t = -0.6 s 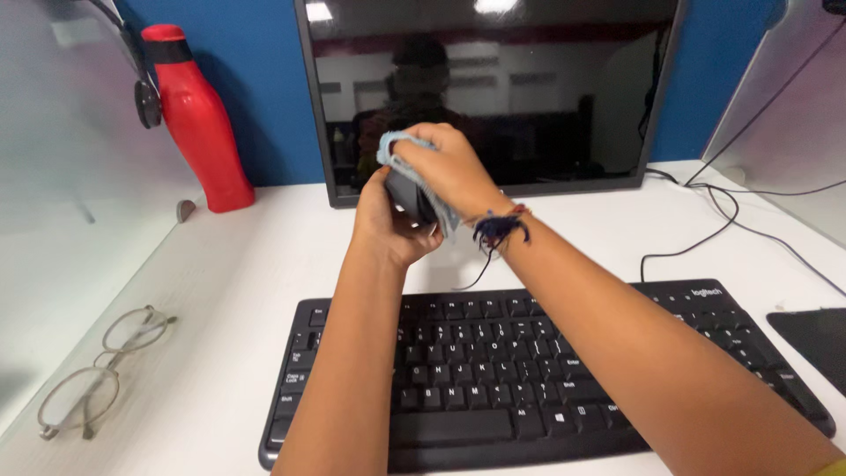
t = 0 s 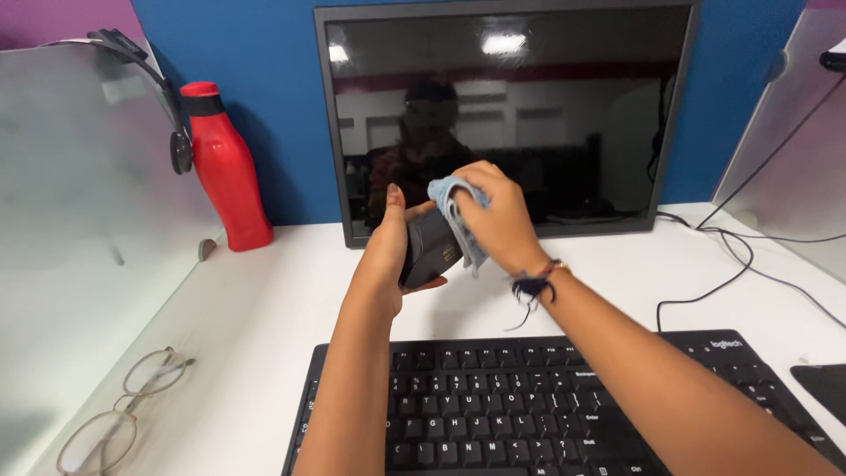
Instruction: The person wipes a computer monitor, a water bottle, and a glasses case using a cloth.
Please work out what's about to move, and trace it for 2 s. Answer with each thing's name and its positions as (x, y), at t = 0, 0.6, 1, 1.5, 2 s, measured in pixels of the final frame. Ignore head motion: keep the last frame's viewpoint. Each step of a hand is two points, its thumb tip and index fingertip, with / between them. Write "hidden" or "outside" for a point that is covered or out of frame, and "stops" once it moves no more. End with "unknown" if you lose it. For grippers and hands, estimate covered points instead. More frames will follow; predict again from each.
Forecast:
black glasses case with gold lettering: (430, 247) (471, 241) (481, 234) (472, 220) (479, 229)
light blue cloth: (457, 214) (524, 205) (540, 199) (578, 215) (552, 272)
left hand: (393, 189)/(435, 207) (433, 178)/(473, 213) (408, 181)/(484, 215) (402, 178)/(451, 209) (415, 194)/(441, 186)
right hand: (453, 191)/(445, 183) (531, 172)/(512, 176) (556, 165)/(532, 177) (571, 185)/(573, 160) (521, 277)/(518, 199)

